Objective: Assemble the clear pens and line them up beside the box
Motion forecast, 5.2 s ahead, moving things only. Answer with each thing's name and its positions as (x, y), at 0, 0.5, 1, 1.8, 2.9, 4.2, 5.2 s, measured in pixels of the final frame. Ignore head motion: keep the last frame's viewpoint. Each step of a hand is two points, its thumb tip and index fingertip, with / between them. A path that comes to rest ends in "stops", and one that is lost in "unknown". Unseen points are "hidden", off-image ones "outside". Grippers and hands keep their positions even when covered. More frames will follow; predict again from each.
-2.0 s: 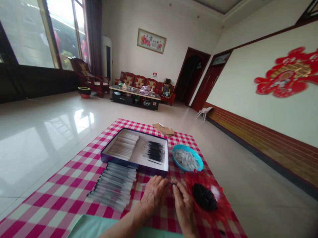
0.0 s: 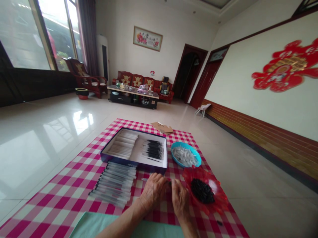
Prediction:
clear pen: (157, 180) (156, 181) (156, 181) (156, 180) (162, 175) stops
left hand: (166, 183)/(167, 187) (166, 184)/(167, 187) (165, 185)/(166, 188) (165, 184)/(166, 187) (168, 184)/(166, 192) (162, 177)/(166, 171) (163, 178)/(167, 172)
right hand: (174, 181)/(170, 185) (174, 181)/(169, 185) (173, 180)/(169, 186) (172, 183)/(169, 184) (178, 180)/(171, 187) (179, 165)/(176, 162) (177, 150)/(175, 149)

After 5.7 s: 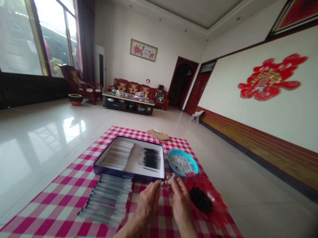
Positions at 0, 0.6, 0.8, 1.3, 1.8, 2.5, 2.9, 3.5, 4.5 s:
clear pen: (156, 189) (155, 190) (157, 189) (159, 191) (160, 192) (158, 194) (158, 194) (162, 193) (115, 183)
clear pen cap: (171, 179) (169, 186) (167, 186) (170, 187) (167, 188) (166, 188) (166, 188) (170, 188) hidden
left hand: (158, 191)/(162, 182) (157, 189)/(161, 181) (159, 191)/(163, 183) (161, 194)/(167, 187) (161, 192)/(164, 195) (160, 193)/(166, 190) (160, 195)/(166, 195) (163, 196)/(166, 191) (115, 186)/(121, 183)
right hand: (173, 180)/(172, 176) (169, 187)/(168, 183) (171, 187)/(169, 183) (174, 186)/(173, 182) (170, 187)/(167, 182) (168, 187)/(166, 182) (167, 188)/(166, 183) unknown

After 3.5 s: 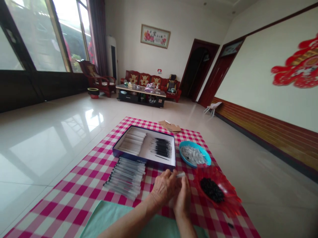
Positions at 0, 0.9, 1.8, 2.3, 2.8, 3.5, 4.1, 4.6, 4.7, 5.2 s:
clear pen: (173, 178) (131, 165) hidden hidden hidden hidden hidden hidden hidden hidden
clear pen: hidden hidden hidden (133, 149) (148, 147) (172, 177) (171, 175) (172, 175) (170, 174) (161, 166)
left hand: (174, 181)/(176, 177) (131, 168)/(135, 166) (134, 151)/(137, 152) (133, 150)/(135, 152) (152, 146)/(154, 146) (175, 179)/(178, 177) (174, 177)/(178, 170) (175, 177)/(180, 172) (175, 177)/(180, 173) (163, 164)/(167, 163)

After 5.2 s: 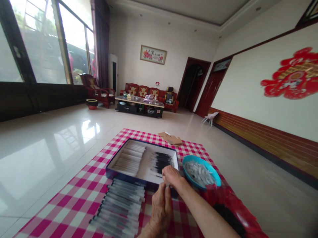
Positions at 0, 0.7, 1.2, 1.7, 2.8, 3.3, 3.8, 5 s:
clear pen: (164, 191) (176, 199) (175, 204) (169, 210) (175, 209) (176, 209) (176, 205) (174, 211)
black ink refill: (163, 176) (193, 185) (201, 195) (192, 201) hidden hidden hidden hidden
black pen end plug: hidden hidden hidden hidden hidden (220, 212) (191, 204) (191, 210)
left hand: (167, 188)/(171, 187) (179, 203)/(184, 194) (181, 204)/(186, 197) (180, 204)/(186, 207) (182, 207)/(186, 205) (183, 207)/(186, 202) (183, 209)/(188, 201) (187, 213)/(188, 216)
right hand: (160, 176)/(162, 177) (193, 185)/(194, 180) (192, 198)/(190, 195) (207, 194)/(204, 190) (232, 229)/(220, 224) (224, 211)/(220, 209) (195, 207)/(190, 200) (193, 209)/(191, 212)

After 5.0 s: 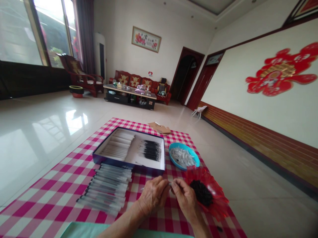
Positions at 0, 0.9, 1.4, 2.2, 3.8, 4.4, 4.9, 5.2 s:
clear pen: (157, 186) (157, 180) (157, 181) (157, 180) (163, 178) (163, 179) (164, 182) (164, 183)
clear pen cap: hidden hidden hidden hidden (186, 157) (184, 154) (178, 176) (176, 177)
left hand: (168, 186)/(169, 189) (167, 184)/(168, 187) (167, 185)/(168, 188) (169, 187)/(172, 186) (167, 176)/(167, 170) (166, 178)/(169, 173) (167, 180)/(170, 176) (168, 182)/(171, 179)
right hand: (173, 183)/(171, 186) (174, 182)/(169, 190) (174, 183)/(170, 190) (173, 183)/(170, 190) (187, 155)/(184, 155) (186, 154)/(181, 150) (178, 177)/(177, 172) (180, 178)/(178, 173)

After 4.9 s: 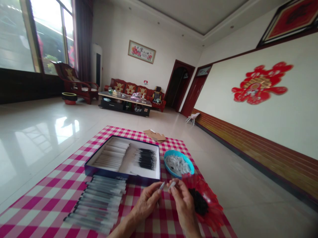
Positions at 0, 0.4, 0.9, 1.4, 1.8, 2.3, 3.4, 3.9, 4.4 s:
clear pen: (159, 192) (159, 193) (161, 196) (162, 197) (162, 198) (160, 200) (140, 185) (110, 178) (111, 179)
clear pen cap: (172, 185) (171, 186) (169, 188) (168, 189) (167, 191) (165, 193) (151, 182) (122, 179) (122, 180)
left hand: (161, 189)/(165, 185) (163, 192)/(166, 188) (164, 195)/(169, 190) (165, 193)/(166, 206) (165, 194)/(167, 204) (165, 194)/(165, 207) (142, 188)/(145, 187) (113, 182)/(117, 181) (114, 182)/(119, 179)

